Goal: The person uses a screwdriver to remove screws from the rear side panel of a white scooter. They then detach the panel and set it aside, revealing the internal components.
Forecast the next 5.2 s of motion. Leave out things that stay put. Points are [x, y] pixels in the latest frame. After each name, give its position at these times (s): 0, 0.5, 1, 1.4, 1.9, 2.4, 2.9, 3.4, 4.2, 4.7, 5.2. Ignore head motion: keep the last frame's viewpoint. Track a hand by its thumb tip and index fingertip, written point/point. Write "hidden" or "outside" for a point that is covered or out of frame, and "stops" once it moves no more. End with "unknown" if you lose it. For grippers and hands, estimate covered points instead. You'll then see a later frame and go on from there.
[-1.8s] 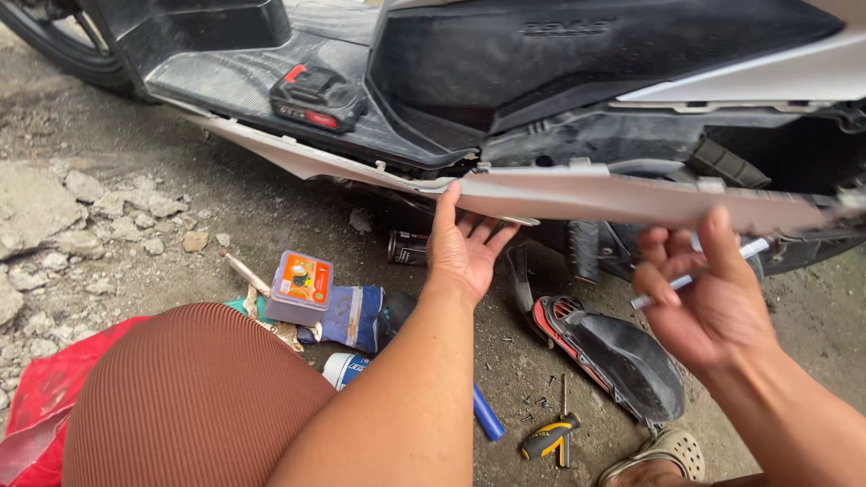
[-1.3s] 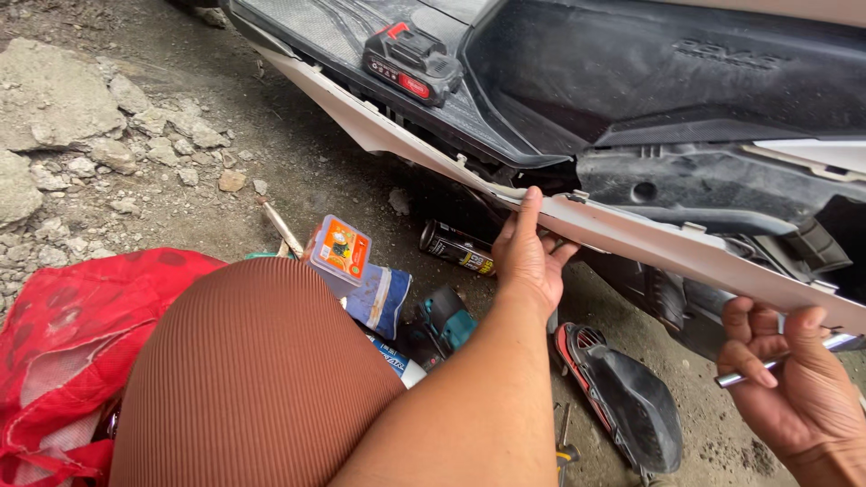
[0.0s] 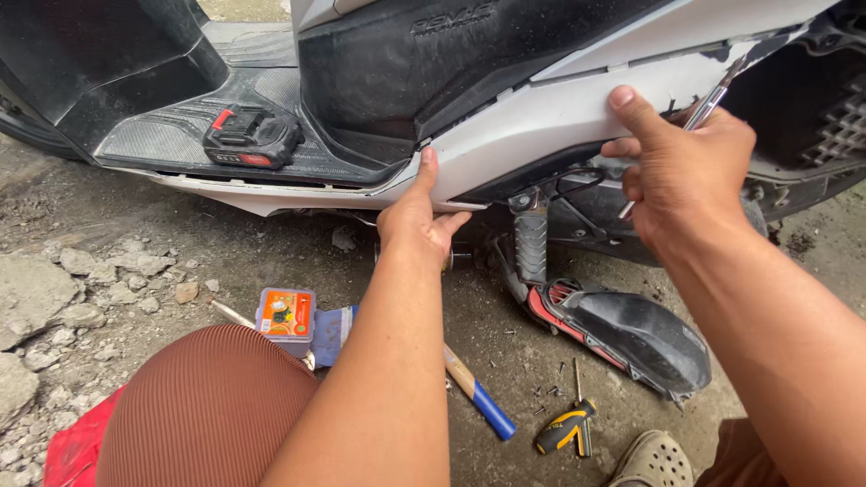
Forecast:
long white scooter side panel: [471, 152] [465, 141] [477, 152] [458, 142] [463, 156] [457, 155] [465, 150] [443, 145] [449, 145] [450, 140] [446, 134]
long silver screwdriver bit: [681, 138] [670, 110] [617, 160] [594, 135] [595, 160] [587, 158] [609, 173] [578, 148] [592, 157] [593, 152] [584, 148]
left hand: [430, 153]/[427, 182] [420, 142]/[430, 172] [301, 210]/[332, 230] [273, 211]/[308, 218] [193, 191]/[233, 197] [183, 172]/[186, 177] [212, 163]/[192, 166] [220, 186]/[262, 190] [297, 147]/[316, 189] [350, 180]/[329, 193] [342, 175]/[311, 186]
right hand: [620, 98]/[640, 106] [616, 58]/[643, 72] [567, 125]/[589, 136] [549, 122]/[572, 136] [559, 119]/[584, 143] [557, 97]/[579, 125] [556, 154]/[576, 148] [534, 128]/[545, 158] [536, 142]/[555, 170] [542, 137]/[549, 165] [535, 144]/[555, 180]

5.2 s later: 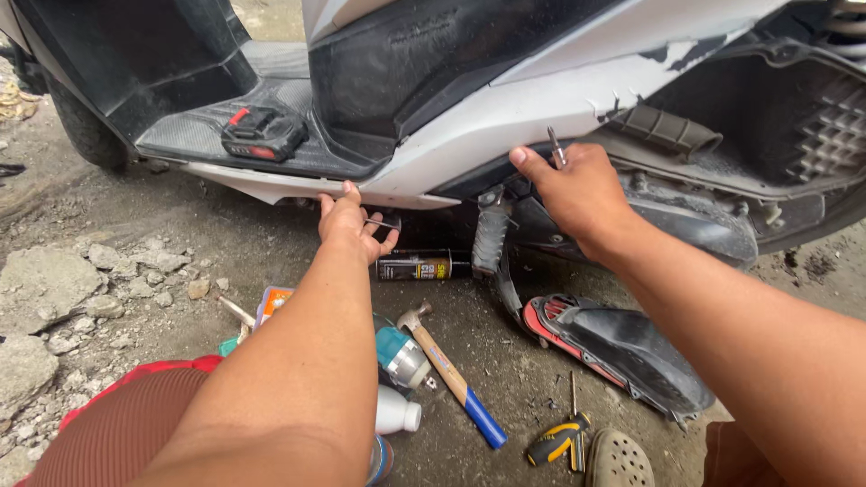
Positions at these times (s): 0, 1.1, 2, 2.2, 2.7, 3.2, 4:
long silver screwdriver bit: [562, 162] [571, 161] [624, 111] [629, 113] [680, 106] [666, 130] [424, 200]
left hand: [349, 185]/[322, 195] [277, 180]/[299, 201] [316, 196]/[315, 211] [381, 180]/[373, 183] [462, 172]/[412, 146] [467, 179]/[410, 141] [381, 222]/[386, 218]
right hand: [515, 157]/[536, 191] [537, 126]/[553, 181] [587, 91]/[604, 125] [597, 58]/[620, 88] [637, 41]/[634, 66] [650, 57]/[631, 86] [409, 217]/[424, 232]

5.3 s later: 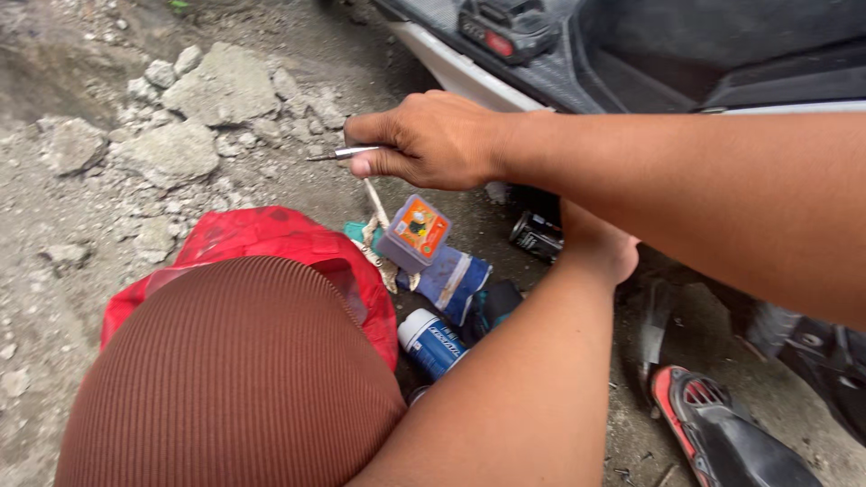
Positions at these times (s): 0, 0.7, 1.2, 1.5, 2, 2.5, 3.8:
long white scooter side panel: [731, 119] [729, 123] [727, 126] [768, 138] [843, 161] [850, 140] [865, 168]
long silver screwdriver bit: [363, 150] [417, 188] [421, 123] [439, 125] [529, 146] [641, 74] outside
left hand: [621, 155]/[619, 158] [633, 158]/[615, 150] [460, 117]/[481, 112] [596, 144]/[580, 122] [695, 208]/[666, 196] [640, 159]/[634, 168] [615, 132]/[573, 132]
right hand: [365, 173]/[381, 159] [436, 192]/[464, 183] [427, 144]/[460, 141] [440, 141]/[462, 136] [561, 166]/[569, 171] [646, 95]/[657, 122] outside

